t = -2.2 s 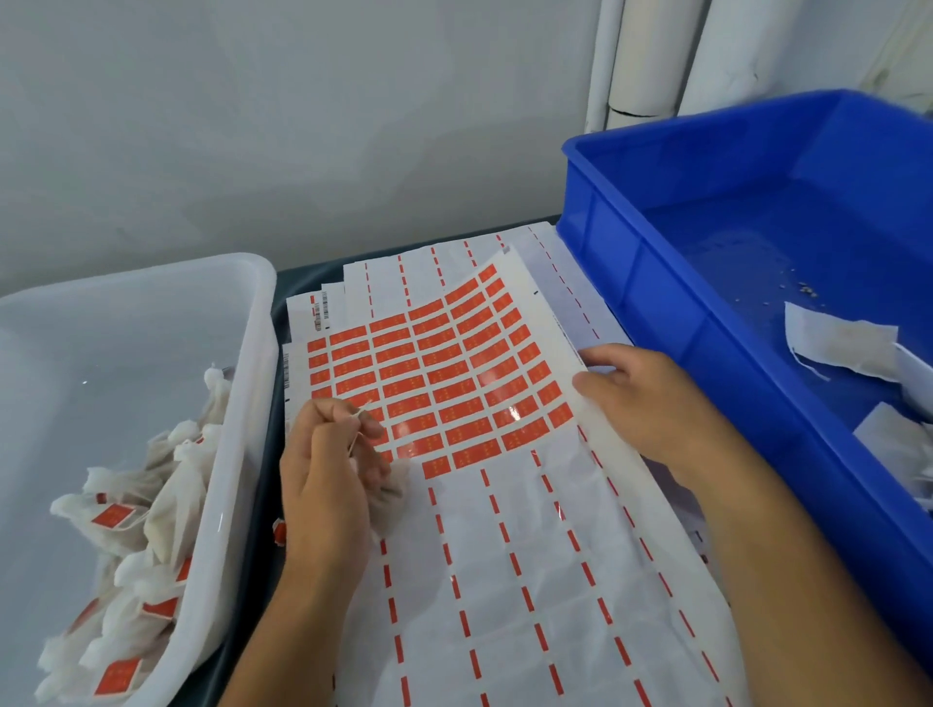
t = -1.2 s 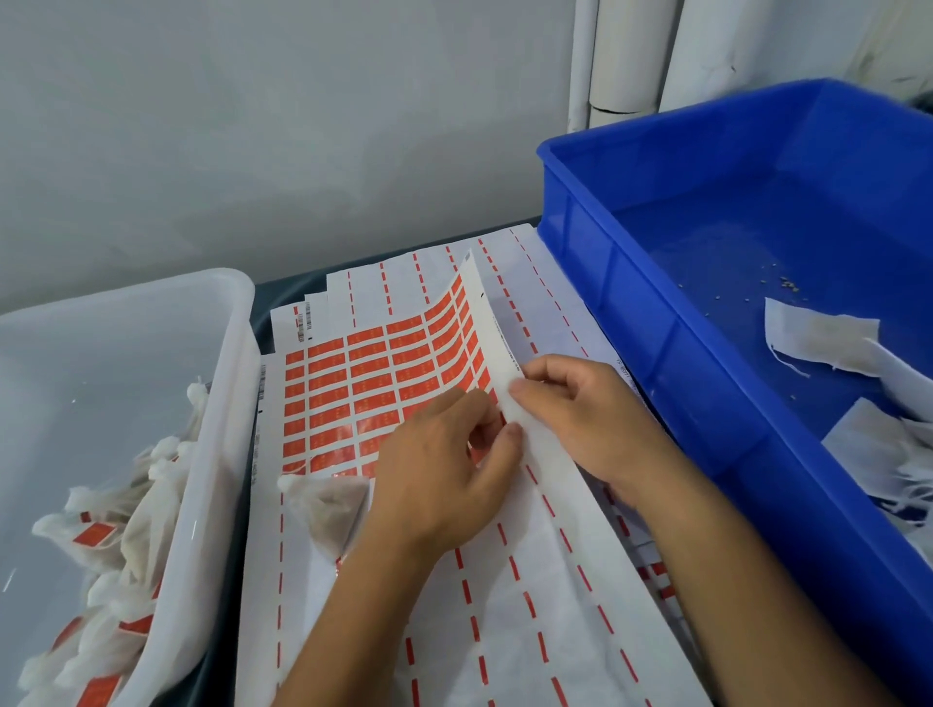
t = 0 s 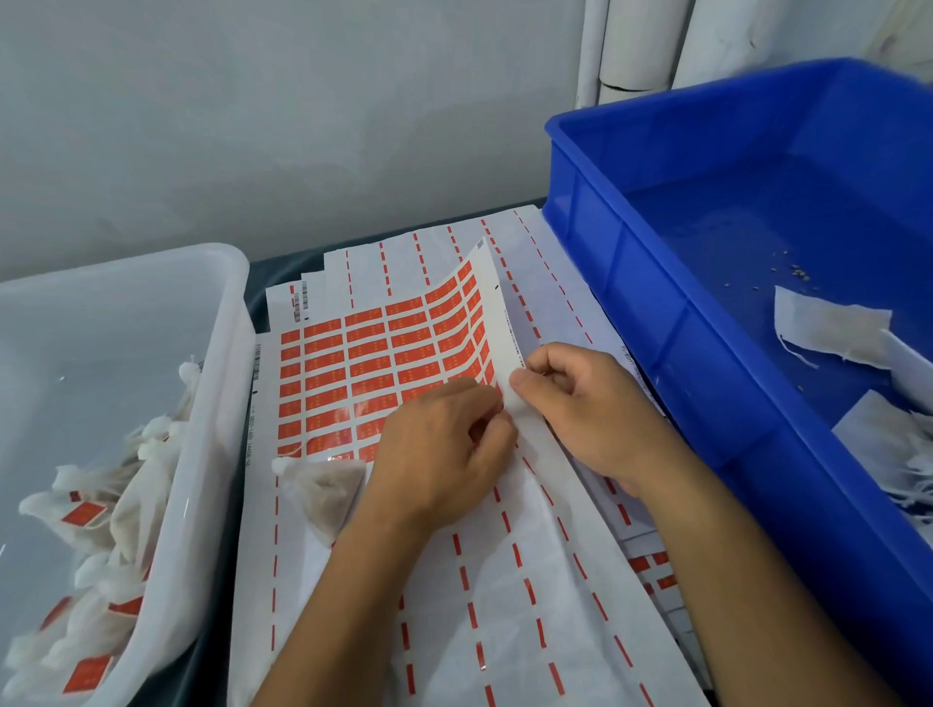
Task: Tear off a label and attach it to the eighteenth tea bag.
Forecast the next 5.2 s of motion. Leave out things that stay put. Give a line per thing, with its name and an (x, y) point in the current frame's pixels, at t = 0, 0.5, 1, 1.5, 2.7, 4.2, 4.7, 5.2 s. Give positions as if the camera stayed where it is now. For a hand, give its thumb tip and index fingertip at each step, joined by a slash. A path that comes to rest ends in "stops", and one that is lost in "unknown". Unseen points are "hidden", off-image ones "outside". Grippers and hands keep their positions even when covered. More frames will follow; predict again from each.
white tea bag with string: (324, 493) (324, 493) (324, 493) (324, 493) hidden (386, 460) (399, 471) (412, 482)
small red label: (505, 413) (505, 413) (483, 427) (462, 440) (353, 425) (429, 376) (389, 396) (357, 435)
left hand: (509, 410)/(501, 448) (517, 415)/(495, 440) (518, 416)/(506, 439) (508, 408)/(500, 426) (348, 463)/(308, 420) (383, 373)/(380, 368) (417, 392)/(410, 369) (418, 402)/(393, 379)
right hand: (513, 366)/(515, 379) (512, 373)/(506, 372) (512, 385)/(508, 368) (521, 381)/(518, 365) (417, 381)/(425, 394) (470, 370)/(475, 362) (460, 382)/(461, 361) (437, 411)/(430, 357)

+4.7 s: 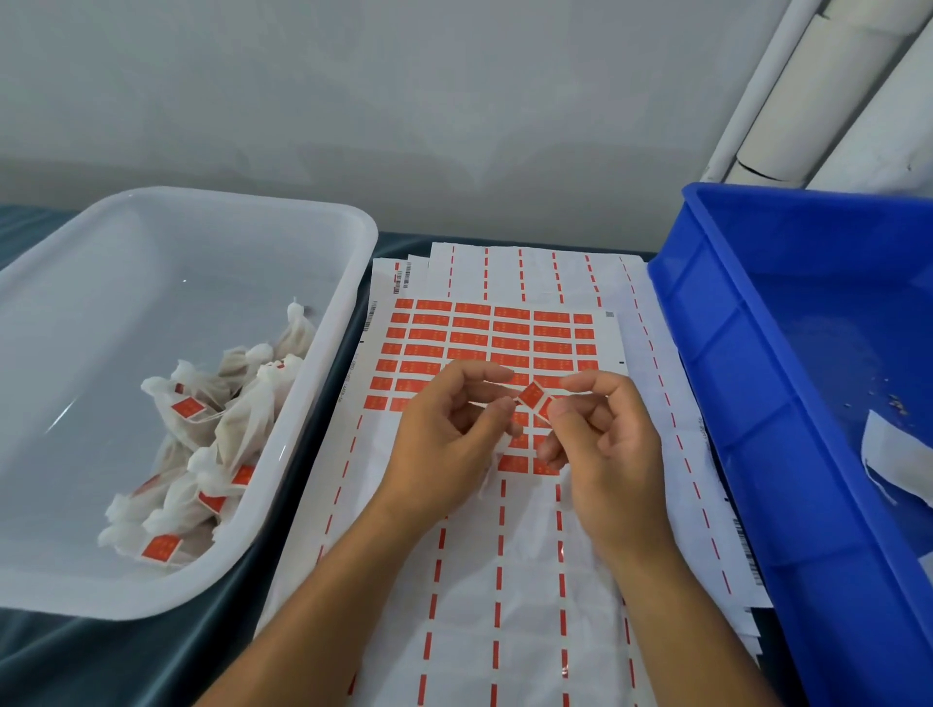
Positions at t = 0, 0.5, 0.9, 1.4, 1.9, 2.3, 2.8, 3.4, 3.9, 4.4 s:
white tea bag with string: (477, 463) (492, 477) (496, 483) (500, 488) (505, 494) (505, 507) (505, 504) (485, 455) stops
small red label: (535, 398) (516, 421) (529, 437) (564, 402) (539, 414) (528, 428) (514, 421) (518, 411) (530, 407) hidden
left hand: (507, 397)/(509, 375) (513, 407)/(501, 380) (535, 425)/(520, 394) (551, 445)/(548, 431) (534, 432)/(555, 406) (537, 444)/(553, 405) (529, 425)/(516, 364) (543, 429)/(517, 384) (531, 434)/(530, 413) (522, 414)/(525, 420)
right hand: (559, 402)/(564, 383) (537, 421)/(542, 371) (542, 431)/(525, 410) (580, 412)/(564, 400) (561, 421)/(580, 414) (546, 427)/(572, 431) (537, 419)/(549, 399) (541, 411)/(543, 399) (541, 409)/(559, 391) (530, 415)/(524, 391)

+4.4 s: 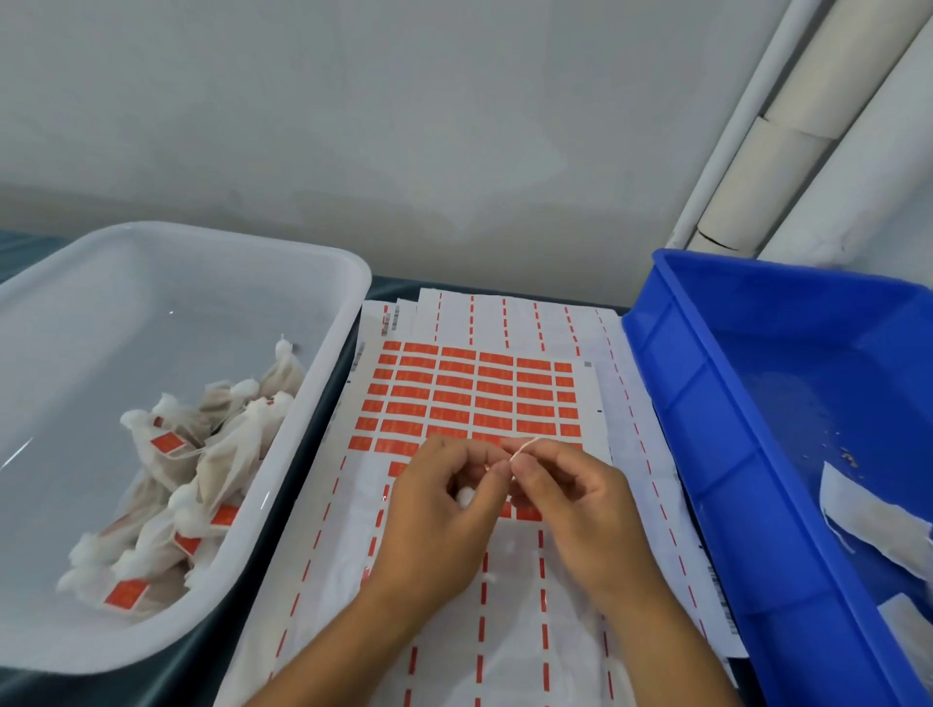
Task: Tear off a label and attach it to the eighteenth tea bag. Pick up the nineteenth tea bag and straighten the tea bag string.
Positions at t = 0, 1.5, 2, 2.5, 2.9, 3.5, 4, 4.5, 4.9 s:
white tea bag with string: hidden hidden hidden hidden hidden hidden hidden (838, 512) (703, 416)
left hand: (509, 459)/(512, 465) (288, 336)/(281, 303) (509, 527)/(505, 450) (524, 506)/(499, 443) (523, 510)/(495, 444) (520, 509)/(495, 451) (519, 509)/(494, 450) (518, 508)/(494, 449) (512, 500)/(491, 435)
right hand: (517, 460)/(512, 436) (548, 444)/(530, 428) (542, 436)/(530, 429) (563, 362)/(561, 356) (812, 360)/(784, 356) (798, 600)/(797, 613) (795, 536)/(780, 545) (787, 495)/(775, 482) (685, 375)/(686, 372)

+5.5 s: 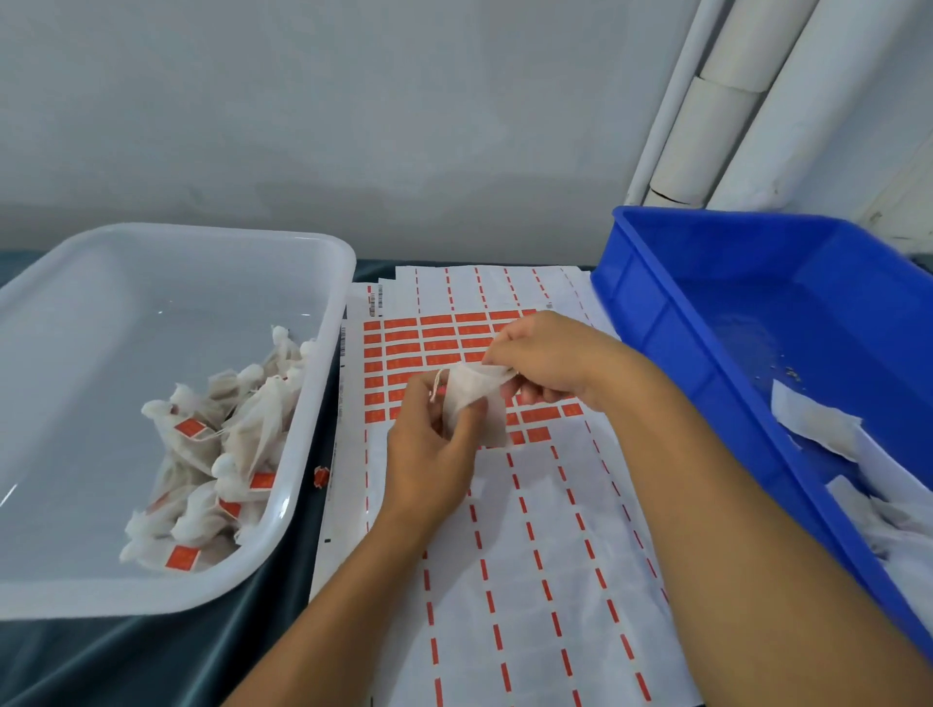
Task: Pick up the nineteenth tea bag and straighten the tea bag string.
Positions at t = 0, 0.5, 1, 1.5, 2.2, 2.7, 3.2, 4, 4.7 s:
white tea bag with string: (475, 401) (483, 414) (500, 427) (500, 435) (525, 423) (459, 393) (473, 399) (494, 439) (475, 448)
left hand: (486, 396)/(465, 378) (494, 417)/(494, 415) (503, 419)/(503, 418) (531, 434)/(513, 442) (486, 393)/(525, 433) (475, 380)/(496, 398) (481, 406)/(494, 425) (478, 419)/(487, 460) (459, 390)/(494, 418)
right hand: (490, 348)/(491, 368) (481, 395)/(480, 385) (501, 380)/(491, 378) (533, 360)/(520, 364) (536, 363)/(525, 363) (475, 409)/(470, 414) (496, 387)/(492, 396) (492, 400)/(486, 385) (476, 428)/(462, 411)

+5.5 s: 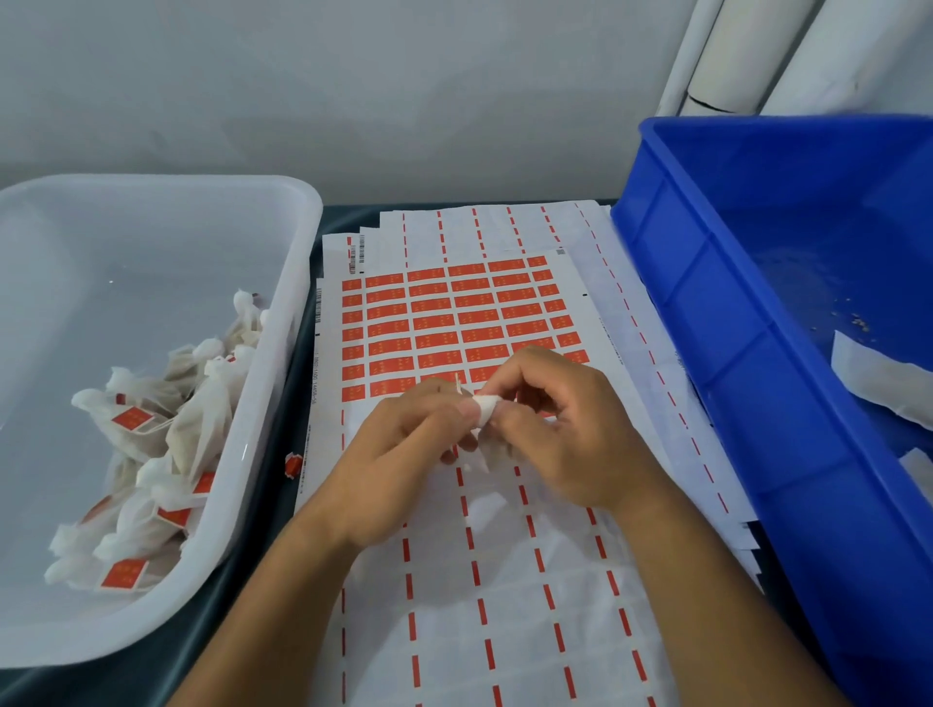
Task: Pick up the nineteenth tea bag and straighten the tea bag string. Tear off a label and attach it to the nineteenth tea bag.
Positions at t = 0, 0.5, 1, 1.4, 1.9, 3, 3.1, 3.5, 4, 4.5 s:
white tea bag with string: (491, 427) (500, 413) (498, 411) (504, 412) (500, 420) (506, 403) (503, 402) (486, 408) (476, 416) (394, 462)
left hand: (479, 397)/(503, 428) (499, 399)/(517, 398) (472, 377)/(484, 380) (483, 384)/(487, 392) (475, 396)/(468, 367) (470, 405)/(470, 420) (454, 397)/(465, 421) (412, 380)/(418, 392) (405, 366)/(439, 378) (381, 345)/(408, 359)
right hand: (481, 402)/(480, 405) (500, 375)/(483, 379) (500, 369)/(478, 378) (505, 365)/(467, 362) (492, 368)/(477, 345) (476, 402)/(489, 383) (472, 407)/(486, 386) (457, 412)/(451, 372) (438, 430)/(443, 381) (592, 352)/(612, 332)

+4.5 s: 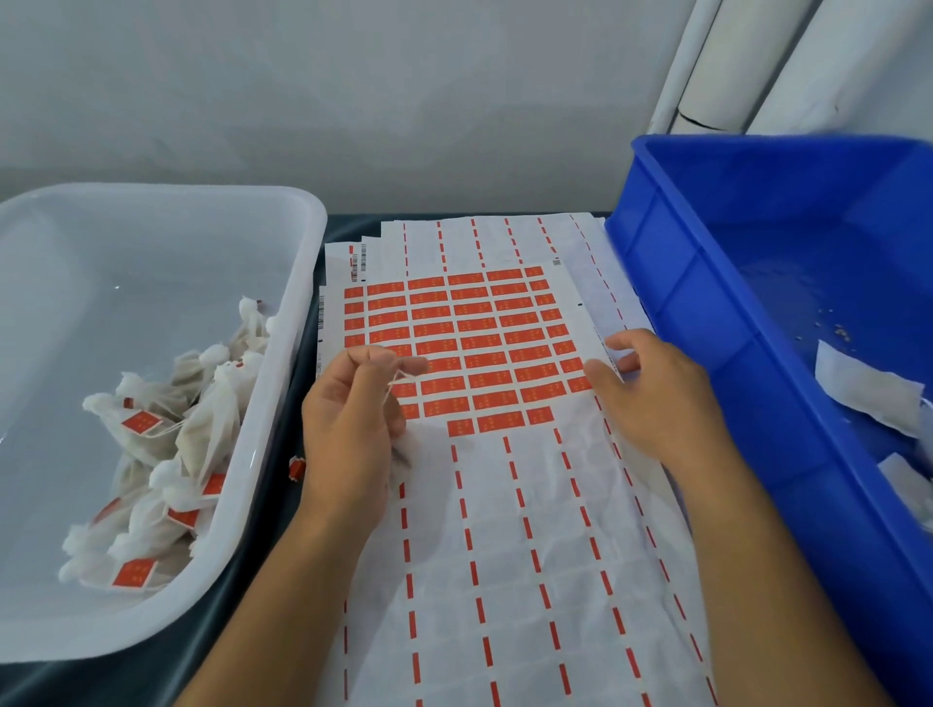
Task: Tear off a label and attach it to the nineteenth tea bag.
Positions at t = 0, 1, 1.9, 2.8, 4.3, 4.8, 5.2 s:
small red label: (539, 415) (539, 415) (539, 415) (508, 416) (439, 363) (442, 379) (438, 372)
left hand: (386, 352)/(412, 365) (536, 419)/(514, 377) (503, 402)/(500, 393) (517, 412)/(516, 424) (481, 392)/(480, 378) (476, 440)/(454, 378) (478, 430)/(466, 384)
right hand: (587, 359)/(605, 340) (540, 385)/(546, 351) (538, 379)/(552, 351) (529, 401)/(536, 360) (481, 367)/(480, 377) (520, 382)/(530, 397) (504, 381)/(511, 388)

